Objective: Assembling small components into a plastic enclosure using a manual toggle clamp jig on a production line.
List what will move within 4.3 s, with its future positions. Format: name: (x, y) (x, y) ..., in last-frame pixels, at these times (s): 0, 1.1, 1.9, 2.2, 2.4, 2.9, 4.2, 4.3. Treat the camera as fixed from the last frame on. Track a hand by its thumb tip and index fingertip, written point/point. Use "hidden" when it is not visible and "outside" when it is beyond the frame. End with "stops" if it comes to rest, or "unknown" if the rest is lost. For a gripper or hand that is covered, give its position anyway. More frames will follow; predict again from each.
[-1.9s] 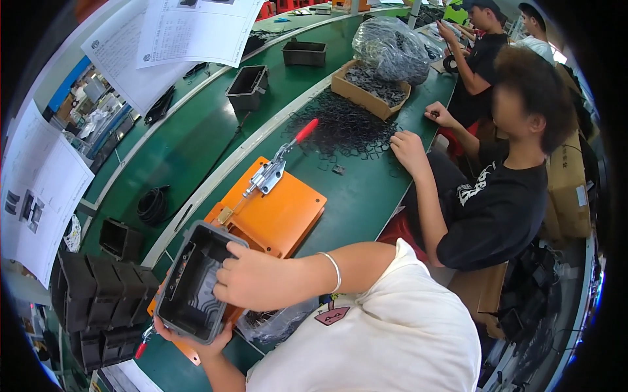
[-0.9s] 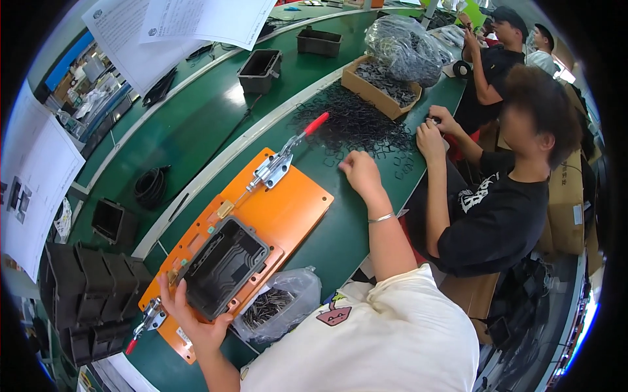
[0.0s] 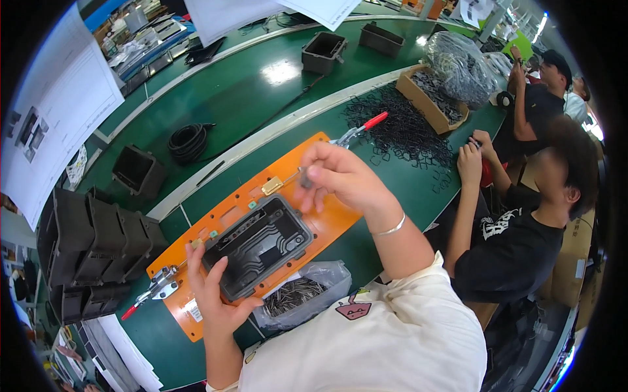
small grey plastic latch: (306, 179) (257, 191) stops
left hand: (268, 301)/(225, 258) (279, 303)/(241, 261) (271, 304)/(233, 263) (274, 306)/(238, 265) (274, 305)/(238, 266) (278, 305)/(243, 265) (269, 300)/(235, 262) (266, 297)/(236, 262)
right hand: (305, 170)/(303, 174) (260, 198)/(255, 181) (348, 385)/(341, 380) (382, 342)/(376, 334) (392, 345)/(384, 336) (424, 309)/(430, 288) (303, 314)/(290, 303) (300, 314)/(288, 303)

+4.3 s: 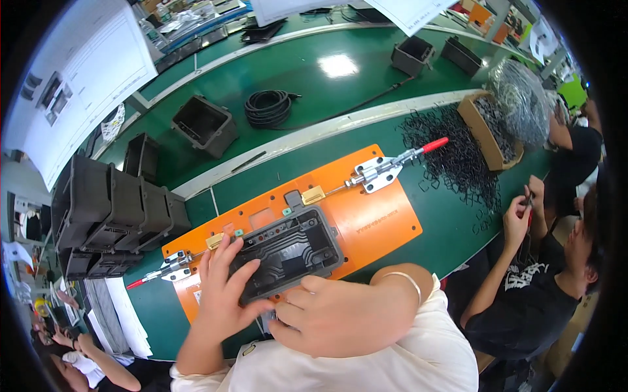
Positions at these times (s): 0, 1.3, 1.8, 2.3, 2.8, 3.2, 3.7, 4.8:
dark grey plastic enclosure: hidden (139, 329) (133, 298) (130, 303) (42, 257) (65, 247) (112, 306) (117, 305)
left hand: (277, 305)/(254, 264) (180, 379)/(139, 386) (148, 313)/(133, 309) (121, 320)/(120, 323) (33, 262)/(30, 264) (37, 249)/(36, 246) (72, 342)/(72, 347) (140, 296)/(138, 299)
right hand: (307, 334)/(298, 322) (320, 331)/(271, 298) (324, 328)/(279, 290) (322, 323)/(279, 278) (322, 319)/(280, 275) (323, 315)/(285, 268) (332, 322)/(292, 276) (316, 311)/(278, 269)

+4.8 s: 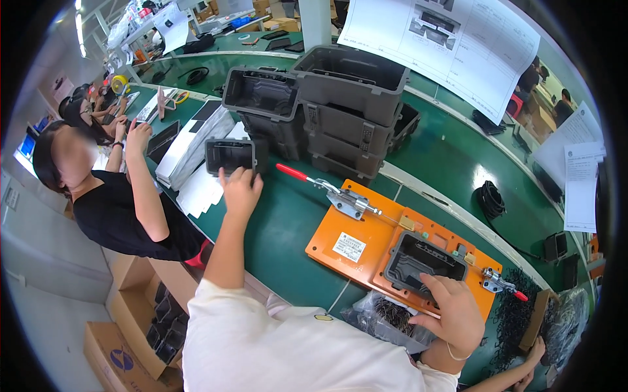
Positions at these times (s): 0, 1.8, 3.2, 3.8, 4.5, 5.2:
dark grey plastic enclosure: (234, 158) (242, 219) (259, 67) (295, 78) stops
dark grey plastic enclosure: (405, 123) (405, 123) (405, 123) (405, 123) (434, 155) (361, 24)
left hand: (258, 176)/(252, 176) (246, 156)/(238, 143) (228, 74)/(239, 64) (330, 106)/(355, 103) (435, 157)/(425, 147) (290, 40)/(292, 17)
right hand: (412, 323)/(426, 278) (421, 317)/(438, 272) (423, 312)/(441, 267) (422, 307)/(440, 268) (420, 315)/(441, 275) (476, 315)/(503, 281)

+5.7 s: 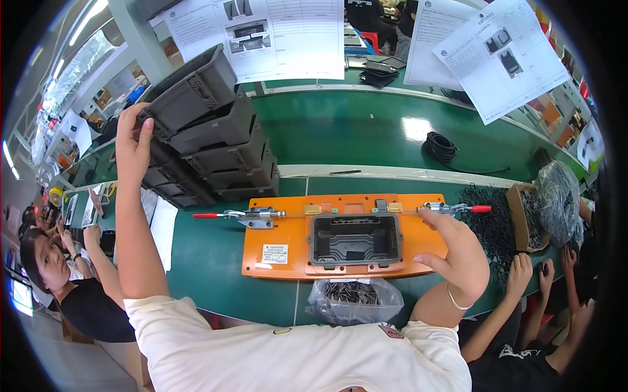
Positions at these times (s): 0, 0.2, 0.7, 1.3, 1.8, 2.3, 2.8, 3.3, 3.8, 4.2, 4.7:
small grey plastic latch: hidden hidden (467, 267) (428, 233) (329, 205) stops
left hand: (150, 119)/(149, 104) (151, 120)/(141, 97) (193, 224)/(176, 213) (345, 280)/(346, 257) (354, 288)/(362, 256) (353, 287)/(361, 257) (335, 304)/(344, 295) (337, 305)/(340, 301) (297, 216)/(296, 211) (308, 219)/(309, 210) (383, 223)/(373, 205)
right hand: (417, 260)/(427, 211) (450, 253)/(459, 221) (464, 269)/(474, 266) (432, 234)/(432, 229) (330, 206)/(330, 199) (325, 210)/(329, 202) (364, 276)/(366, 273) (371, 297)/(370, 294) (398, 217)/(396, 203) (434, 227)/(440, 206) (506, 199)/(489, 199)

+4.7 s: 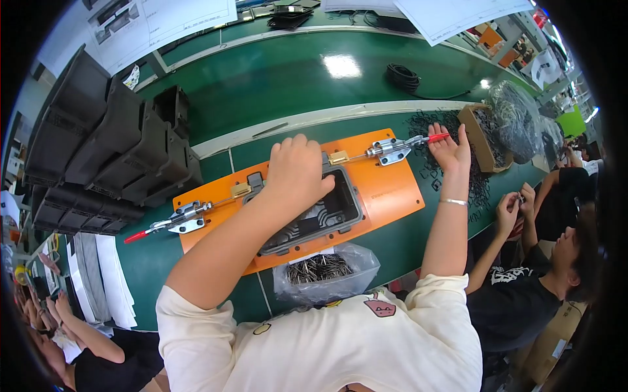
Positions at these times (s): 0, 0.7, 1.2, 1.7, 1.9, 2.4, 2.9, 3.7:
red-handled toggle clamp: (400, 147) (401, 148) (382, 150) (401, 146) stops
left hand: (329, 179)/(312, 162) (327, 179)/(316, 165) (326, 184)/(311, 162) (118, 238)/(121, 237) (114, 235)/(121, 231) (100, 217)/(107, 223) (223, 189)/(215, 200) (257, 230)/(233, 238)
right hand: (462, 123)/(442, 124) (461, 92)/(460, 114) (362, 113)/(373, 131) (264, 178)/(263, 161) (266, 189)/(265, 172) (260, 187)/(266, 174) (259, 187)/(264, 171) (359, 192)/(379, 186)

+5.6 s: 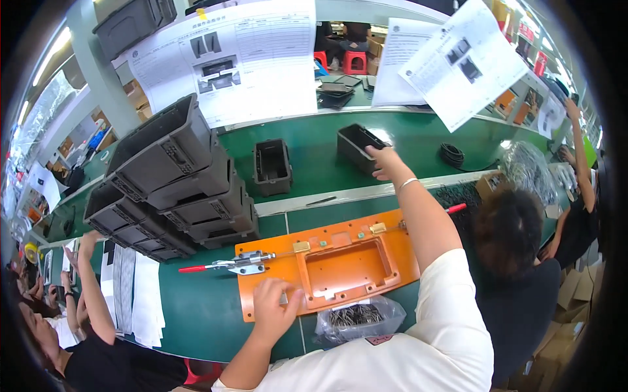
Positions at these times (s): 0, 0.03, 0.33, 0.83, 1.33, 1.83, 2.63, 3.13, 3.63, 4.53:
dark grey plastic enclosure: (363, 148) (362, 143) (373, 136) stops
dark grey plastic enclosure: (272, 167) (272, 167) (279, 160) (363, 230) (367, 262) (352, 264) stops
small grey plastic latch: (284, 299) (287, 297) hidden hidden hidden hidden hidden (335, 289) hidden hidden
small grey plastic latch: hidden hidden (462, 251) (462, 251) (462, 251) (457, 249) (413, 267) (348, 288) (353, 298) (370, 226)
left hand: (302, 292)/(293, 288) (303, 292)/(294, 288) (308, 293)/(298, 288) (307, 292)/(299, 288) (296, 290)/(290, 287) (291, 289)/(287, 288) (355, 317)/(349, 293) (344, 298)/(331, 288) (342, 302)/(346, 296) (363, 297)/(353, 273)
right hand: (368, 152)/(376, 159) (357, 153)/(368, 160) (297, 182)/(287, 173) (313, 257)/(321, 250) (326, 293)/(340, 272) (450, 250)/(458, 246) (377, 280)/(375, 286) (352, 301)/(351, 287) (348, 310)/(344, 295) (371, 225)/(372, 221)

